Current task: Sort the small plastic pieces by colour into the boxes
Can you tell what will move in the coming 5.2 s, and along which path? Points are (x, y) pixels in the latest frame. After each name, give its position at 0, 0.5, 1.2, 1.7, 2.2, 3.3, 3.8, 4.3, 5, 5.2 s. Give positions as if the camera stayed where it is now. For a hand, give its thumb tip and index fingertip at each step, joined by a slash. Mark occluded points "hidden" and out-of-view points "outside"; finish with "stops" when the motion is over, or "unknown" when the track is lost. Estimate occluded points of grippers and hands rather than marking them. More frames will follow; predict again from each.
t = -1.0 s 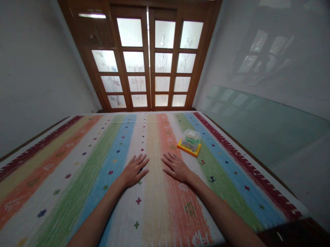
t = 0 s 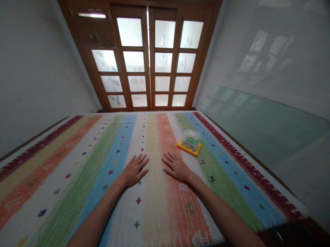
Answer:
small clear plastic box: (192, 134) (192, 134) (192, 134) (192, 134) (192, 134) (192, 132) (170, 146) (146, 167) (145, 166) (150, 165)
right hand: (163, 170)/(161, 159) (164, 170)/(160, 159) (164, 170)/(161, 159) (164, 170)/(161, 159) (164, 170)/(161, 159) (188, 135)/(187, 129) (169, 150)/(166, 142) (151, 171)/(150, 169) (151, 170)/(145, 167) (153, 162)/(149, 157)

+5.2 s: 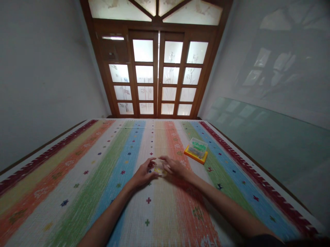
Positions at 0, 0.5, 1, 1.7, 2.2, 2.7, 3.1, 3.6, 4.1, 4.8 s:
small clear plastic box: (159, 168) (147, 165) (125, 150) (131, 154) (100, 160) (93, 165) (94, 165) (97, 162) (94, 163) (94, 163)
clear hinged box for green pieces: (199, 145) (199, 145) (199, 145) (199, 145) (199, 145) (198, 144) (198, 144) (174, 172) (169, 174) (163, 176)
bunch of green plastic pieces: (200, 147) (200, 147) (200, 147) (200, 147) (200, 147) (199, 145) (199, 145) (175, 172) (169, 174) (161, 176)
bunch of yellow plastic pieces: (158, 171) (147, 166) (124, 155) stops
left hand: (158, 174)/(157, 160) (145, 168)/(145, 155) (121, 156)/(124, 148) (122, 159)/(130, 157) (102, 162)/(99, 159) (100, 168)/(95, 172) (101, 167)/(98, 169) (102, 165)/(101, 165) (127, 158)/(128, 153) (129, 160)/(132, 153)
right hand: (162, 165)/(159, 160) (166, 156)/(166, 155) (188, 163)/(185, 163) (194, 170)/(191, 172) (202, 157)/(199, 158) (197, 146)/(198, 139) (195, 146)/(196, 141) (175, 178)/(172, 169) (171, 181)/(166, 171) (166, 182)/(161, 172)

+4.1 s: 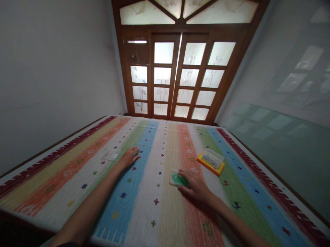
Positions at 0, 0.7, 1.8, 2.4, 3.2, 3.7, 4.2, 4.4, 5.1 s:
clear hinged box for green pieces: (179, 179) (172, 179) (176, 192) (127, 149) (129, 146) (134, 143) (137, 146) (134, 142) (125, 143)
bunch of green plastic pieces: (179, 179) (171, 179) (177, 194) (128, 149) (129, 148) (136, 152) stops
left hand: (139, 155)/(140, 150) (141, 157)/(145, 151) (168, 201)/(174, 174) (129, 153)/(121, 141) (130, 150)/(133, 137) (130, 152)/(136, 140) (127, 152)/(138, 149) (126, 149)/(133, 143) (127, 146)/(122, 146)
right hand: (181, 187)/(177, 175) (175, 186)/(171, 175) (179, 163)/(175, 164) (180, 172)/(177, 177) (180, 176)/(177, 178) stops

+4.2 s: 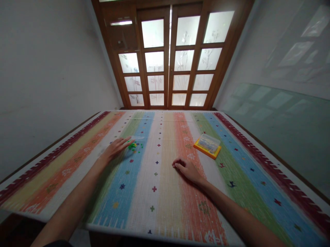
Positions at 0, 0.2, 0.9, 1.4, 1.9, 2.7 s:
clear hinged box for green pieces: (132, 139) (128, 136) (120, 138) (115, 140) stops
left hand: (122, 146)/(133, 142) (121, 143)/(128, 136) (122, 140)/(118, 140) (121, 144)/(117, 145) (141, 149)/(134, 140) (140, 144)/(141, 138)
right hand: (176, 164)/(174, 166) (176, 164)/(174, 166) (176, 165)/(174, 166) (176, 165)/(174, 166) (193, 156)/(190, 156) (211, 141)/(209, 138)

